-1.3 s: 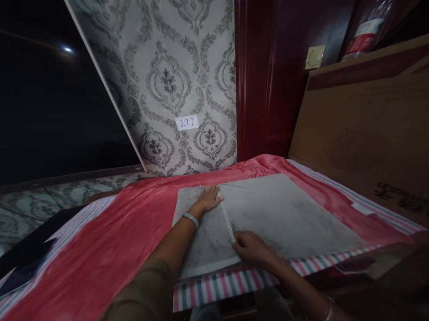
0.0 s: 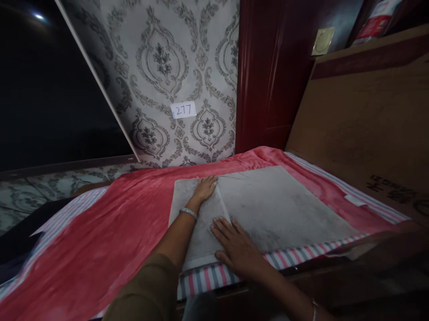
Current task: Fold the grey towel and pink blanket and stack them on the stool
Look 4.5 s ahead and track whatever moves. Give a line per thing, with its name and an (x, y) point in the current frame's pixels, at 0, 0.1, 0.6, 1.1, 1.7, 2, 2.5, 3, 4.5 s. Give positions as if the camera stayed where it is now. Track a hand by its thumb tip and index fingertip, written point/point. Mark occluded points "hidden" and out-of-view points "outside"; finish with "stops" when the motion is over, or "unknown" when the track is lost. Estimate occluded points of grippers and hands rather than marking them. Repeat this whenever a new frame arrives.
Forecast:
grey towel: (255, 212) (255, 211) (255, 209) (255, 210) (256, 211) (254, 212) (247, 210) (235, 207) (237, 206)
left hand: (216, 184)/(218, 178) (213, 184)/(218, 179) (212, 180)/(213, 178) (214, 178)/(213, 177) (216, 177)/(215, 175) (214, 180)/(214, 177) (216, 184)/(213, 176) (226, 205)/(223, 191) (228, 209)/(225, 194)
right hand: (217, 254)/(210, 229) (218, 253)/(210, 230) (231, 236)/(225, 221) (234, 236)/(224, 225) (234, 237)/(225, 229) (214, 254)/(208, 230) (224, 268)/(214, 241) (299, 209)/(291, 197) (336, 206)/(333, 205)

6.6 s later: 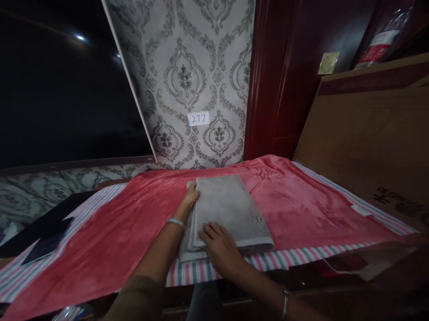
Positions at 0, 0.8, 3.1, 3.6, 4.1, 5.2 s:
right hand: (207, 244)/(197, 234) (201, 246)/(194, 238) (195, 250)/(195, 248) (201, 238)/(199, 243) (189, 257)/(189, 251) (221, 224)/(218, 206)

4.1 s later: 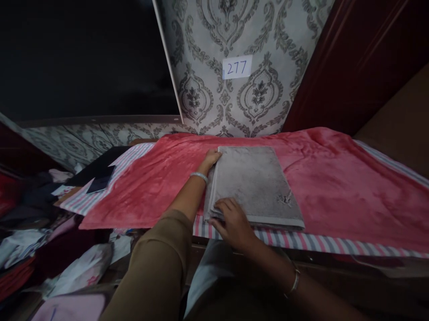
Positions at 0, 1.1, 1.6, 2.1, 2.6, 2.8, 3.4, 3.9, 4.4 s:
left hand: (223, 154)/(223, 155) (243, 159)/(241, 148) (241, 162)/(234, 151) (238, 158)/(227, 150) (229, 159)/(220, 150) (227, 159)/(220, 150) (218, 156)/(211, 148) (224, 170)/(220, 167) (223, 184)/(223, 179)
right hand: (212, 216)/(212, 211) (247, 194)/(246, 176) (250, 171)/(248, 160) (249, 161)/(251, 152) (248, 165)/(248, 156) (237, 177)/(235, 165) (261, 195)/(252, 180) (282, 177)/(277, 165) (218, 224)/(214, 189)

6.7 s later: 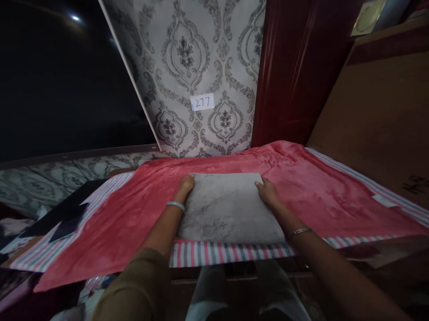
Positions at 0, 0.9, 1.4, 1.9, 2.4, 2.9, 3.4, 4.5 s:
right hand: (256, 182)/(256, 178) (228, 201)/(231, 187) (244, 192)/(249, 180) (222, 186)/(227, 176) (223, 185)/(228, 176) (222, 186)/(227, 176) (235, 202)/(236, 187) (255, 224)/(254, 205)

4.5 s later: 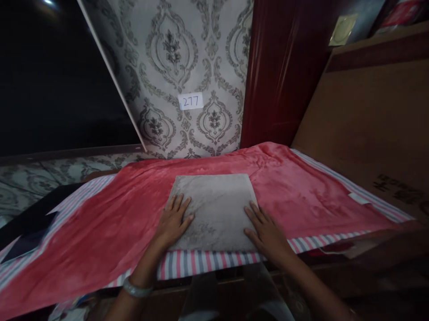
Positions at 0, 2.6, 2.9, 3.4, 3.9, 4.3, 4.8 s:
grey towel: (212, 211) (212, 210) (204, 208) (199, 206) (194, 203) stops
left hand: (190, 215)/(189, 199) (175, 195)/(180, 196) unknown
right hand: (244, 228)/(242, 208) (250, 196)/(250, 185) (251, 196)/(250, 186) (258, 202)/(255, 195) (257, 204)/(255, 197) (230, 206)/(215, 209) (223, 215)/(218, 201)

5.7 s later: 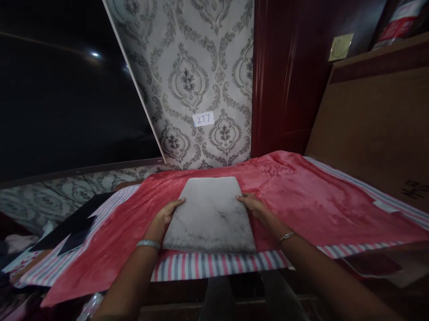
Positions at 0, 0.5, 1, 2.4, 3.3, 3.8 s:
left hand: (187, 202)/(189, 203) (189, 200)/(189, 203) (189, 201)/(189, 201) (222, 245)/(223, 220) (231, 267)/(227, 236) (219, 249)/(216, 229)
right hand: (235, 199)/(234, 198) (226, 196)/(227, 182) (214, 204)/(215, 192) (220, 188)/(220, 180) (205, 193)/(202, 186) (195, 197)/(190, 188)

